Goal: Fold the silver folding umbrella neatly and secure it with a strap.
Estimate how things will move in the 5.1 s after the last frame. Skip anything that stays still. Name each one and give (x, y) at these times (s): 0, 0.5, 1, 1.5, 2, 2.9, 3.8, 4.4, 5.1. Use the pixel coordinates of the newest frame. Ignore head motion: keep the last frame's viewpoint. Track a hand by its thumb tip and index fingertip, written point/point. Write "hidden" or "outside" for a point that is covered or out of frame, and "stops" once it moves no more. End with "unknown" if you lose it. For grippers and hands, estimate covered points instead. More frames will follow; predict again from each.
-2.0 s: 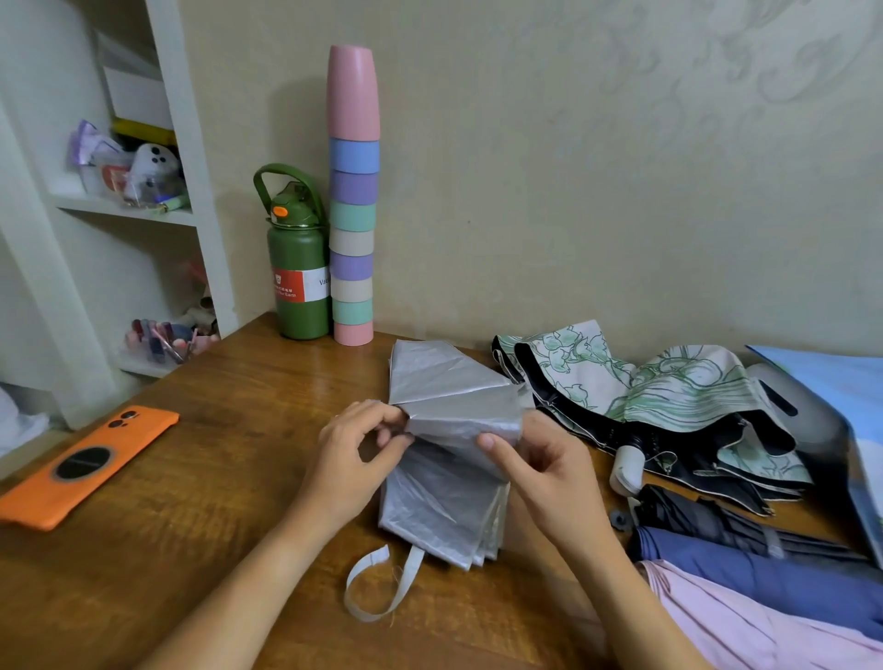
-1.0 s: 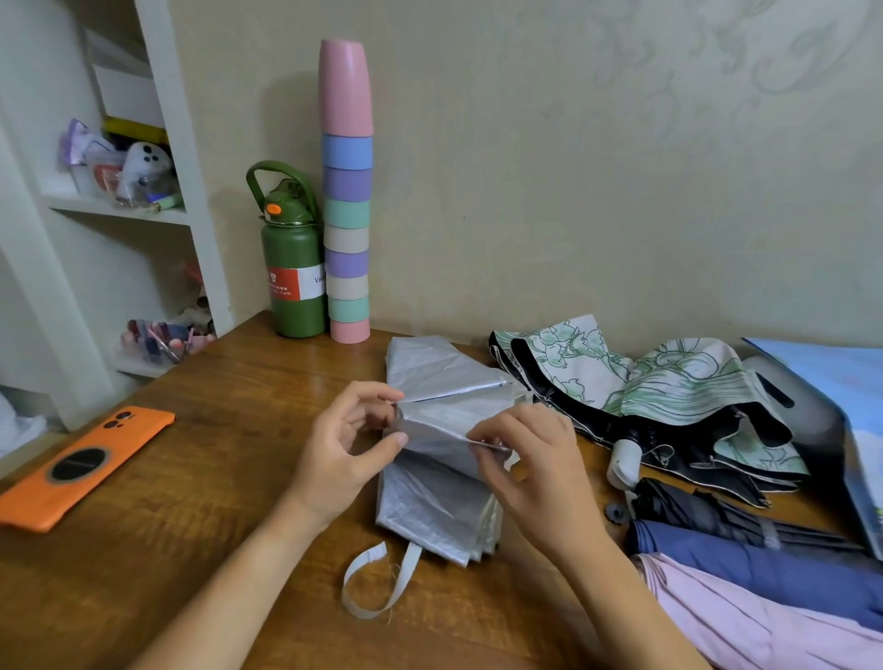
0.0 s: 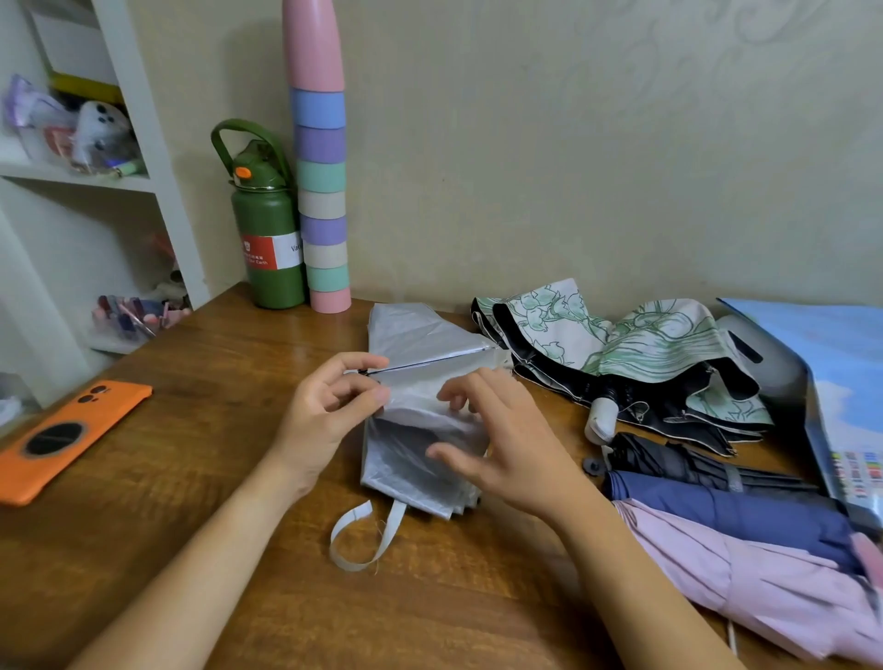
left hand: (394, 388)/(388, 361) (394, 402)/(388, 367) (379, 387)/(391, 396) (391, 401)/(391, 438) (383, 402)/(391, 423) (427, 462)/(430, 405) (430, 477)/(433, 407) (369, 399)/(380, 385) (408, 416)/(383, 414)
right hand: (436, 440)/(444, 408) (461, 437)/(460, 427) (425, 510)/(443, 502) (390, 475)/(396, 441) (384, 454)/(387, 454) (427, 448)/(442, 460) (450, 338)/(456, 336) (442, 426)/(459, 459) (479, 392)/(478, 407)

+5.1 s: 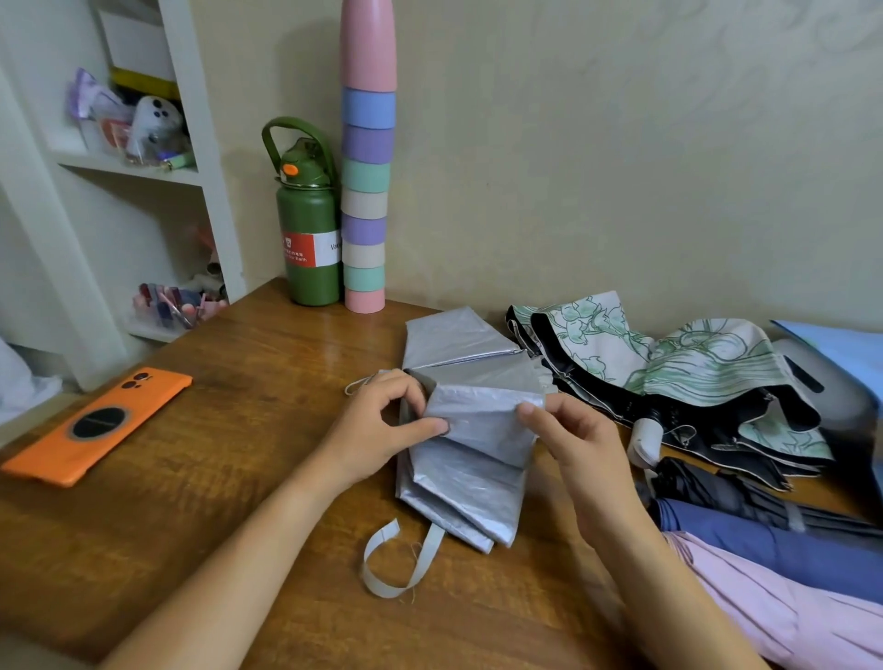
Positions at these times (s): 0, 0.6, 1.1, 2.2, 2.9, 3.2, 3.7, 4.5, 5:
silver folding umbrella: (469, 407) (469, 408) (467, 406) (457, 388) (470, 399) (470, 396) (467, 399) (476, 407) (475, 409)
left hand: (447, 424)/(421, 420) (433, 405)/(431, 356) (433, 392)/(419, 347) (423, 410)/(430, 402) (423, 403)/(412, 433) (425, 392)/(413, 428) (442, 423)/(434, 416) (458, 455)/(471, 430) (428, 494)/(474, 434)
right hand: (524, 405)/(521, 420) (502, 417)/(528, 366) (523, 432)/(516, 413) (474, 399)/(465, 402) (459, 489)/(437, 473) (475, 465)/(467, 472) (491, 437)/(492, 433) (477, 522)/(461, 519) (517, 527)/(494, 533)

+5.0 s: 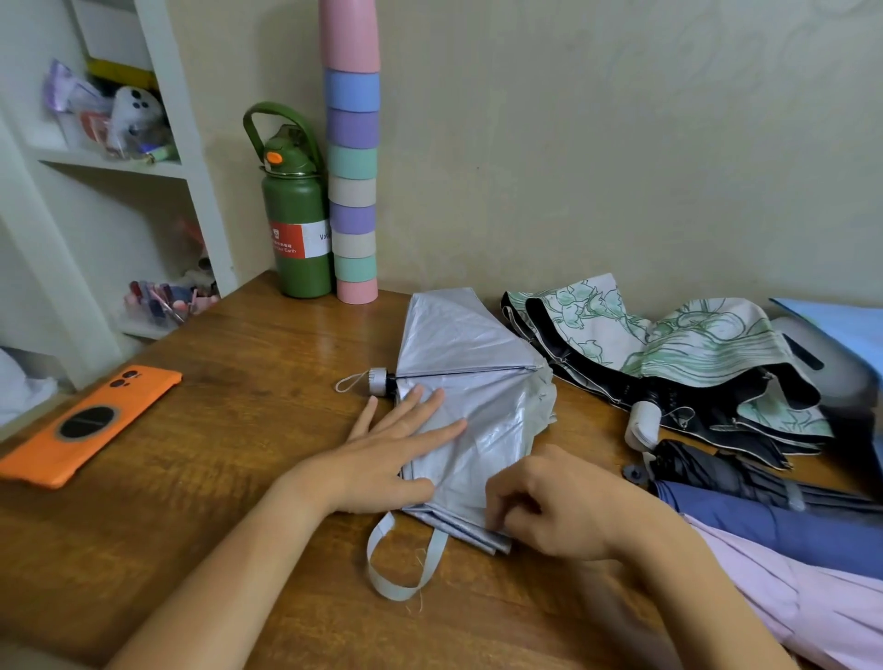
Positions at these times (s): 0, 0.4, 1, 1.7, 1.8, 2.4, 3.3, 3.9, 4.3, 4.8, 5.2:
silver folding umbrella: (469, 397) (467, 395) (469, 397) (469, 398) (468, 401) (465, 418) (468, 419) (469, 423) (467, 423) (469, 411) (473, 418)
left hand: (424, 484)/(469, 422) (429, 486)/(469, 427) (456, 503)/(467, 420) (456, 502)/(467, 420) (455, 501)/(465, 418) (432, 410)/(414, 396) (448, 400)/(437, 402) (446, 394)/(444, 371) (435, 392)/(438, 381) (420, 396)/(410, 365) (430, 400)/(422, 402)
right hand: (514, 514)/(491, 521) (455, 467)/(464, 409) (478, 497)/(497, 454) (478, 307)/(508, 274) (463, 319)/(499, 260) (524, 423)/(527, 399) (533, 395)/(536, 375) (539, 413)/(529, 403) (506, 417)/(519, 390) (511, 413)/(539, 379) (538, 396)/(553, 361)

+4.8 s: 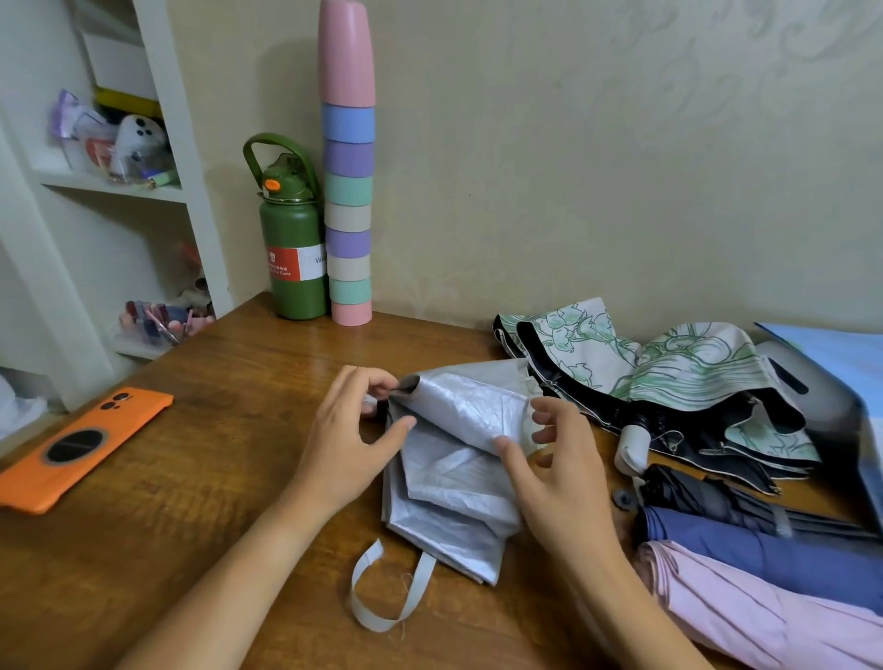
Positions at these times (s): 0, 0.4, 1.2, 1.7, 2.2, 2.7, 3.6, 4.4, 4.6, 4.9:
silver folding umbrella: (458, 435) (462, 443) (462, 441) (458, 445) (460, 455) (452, 449) (457, 444) (457, 442) (461, 438) (453, 449)
left hand: (409, 420)/(400, 389) (419, 424)/(411, 427) (426, 435)/(429, 400) (413, 464)/(414, 465) (436, 484)/(457, 427) (431, 507)/(441, 440) (442, 506)/(434, 419) (427, 500)/(424, 456) (427, 501)/(449, 461) (380, 414)/(418, 417)
right hand: (499, 438)/(527, 404) (526, 421)/(540, 387) (492, 452)/(504, 404) (504, 486)/(506, 484) (470, 521)/(474, 520) (435, 495)/(433, 431) (466, 464)/(473, 496) (463, 454)/(483, 491) (425, 517)/(439, 497) (433, 483)/(438, 525)

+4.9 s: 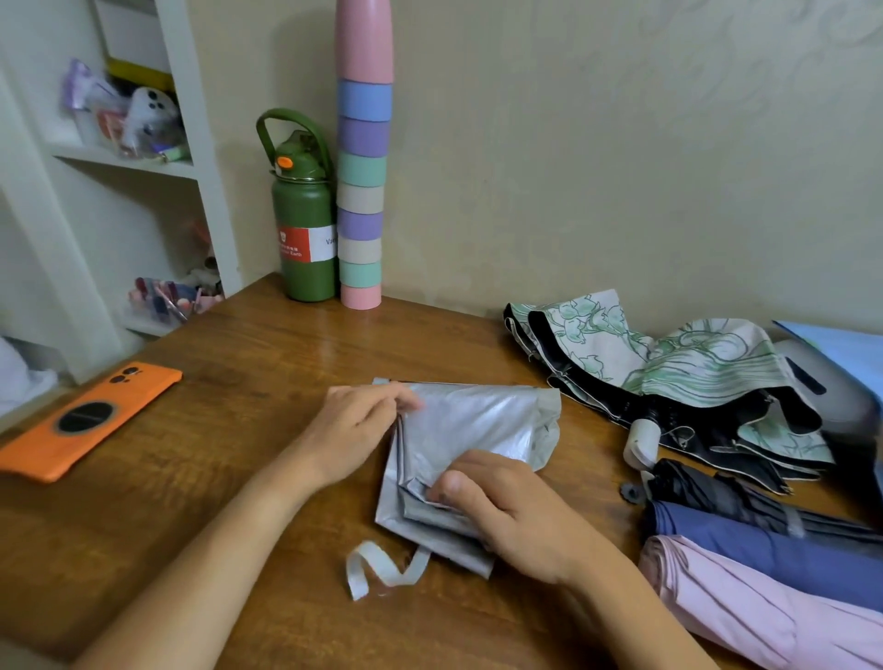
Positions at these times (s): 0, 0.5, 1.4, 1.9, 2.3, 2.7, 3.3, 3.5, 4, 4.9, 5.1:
silver folding umbrella: (462, 435) (469, 440) (458, 441) (446, 439) (442, 426) (437, 434) (452, 431) (455, 432) (456, 429) (448, 427) (448, 413)
left hand: (389, 397)/(427, 402) (450, 417)/(450, 388) (432, 416)/(426, 402) (428, 422)/(428, 394) (435, 373)/(430, 394) (420, 371)/(412, 401) (457, 393)/(420, 319) (454, 452)/(438, 321) (449, 444)/(451, 402) (445, 433)/(441, 415) (443, 411)/(443, 391)
right hand: (443, 467)/(445, 510) (447, 459)/(439, 501) (547, 406)/(545, 364) (464, 529)/(431, 505) (400, 516)/(406, 520) (458, 380)/(463, 392) (492, 339)/(492, 350) (487, 343)/(490, 355) (484, 361)/(488, 370) (461, 434)/(456, 402) (456, 417)/(468, 393)

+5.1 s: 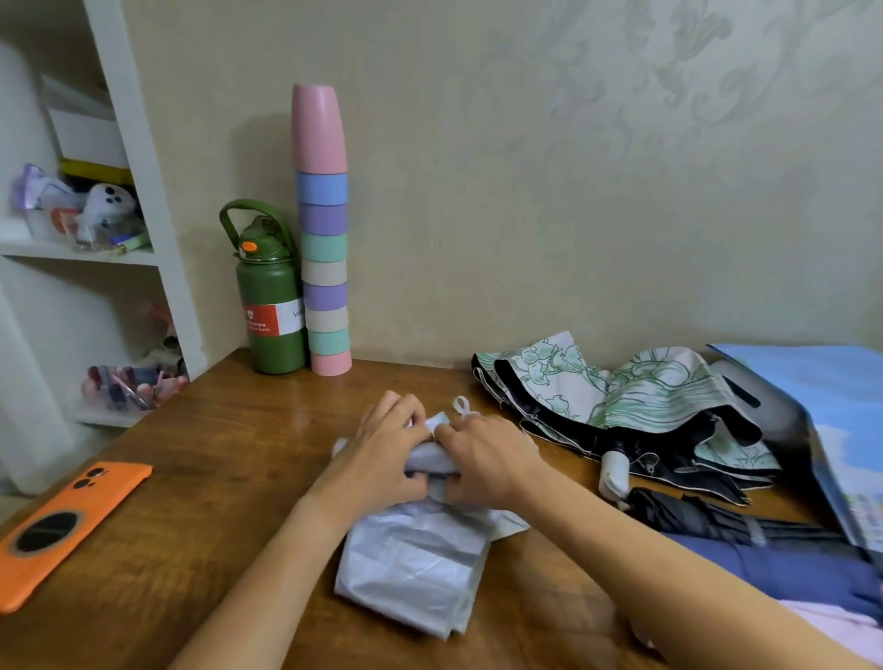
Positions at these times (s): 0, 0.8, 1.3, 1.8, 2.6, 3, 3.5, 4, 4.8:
silver folding umbrella: (430, 472) (442, 448) (451, 431) (450, 437) (462, 438) (466, 446) (459, 459) (462, 497) (413, 427)
left hand: (425, 471)/(423, 451) (448, 434)/(431, 417) (454, 420)/(439, 398) (432, 425)/(428, 407) (469, 448)/(469, 422) (444, 450)/(455, 422) (443, 461)/(436, 444) (429, 493)/(419, 476) (434, 443)/(410, 472)
right hand: (438, 475)/(447, 449) (451, 443)/(459, 411) (459, 452)/(468, 419) (463, 473)/(477, 437) (475, 456)/(503, 412) (485, 486)/(513, 456) (466, 501)/(500, 472) (436, 480)/(453, 510) (472, 419)/(478, 448)

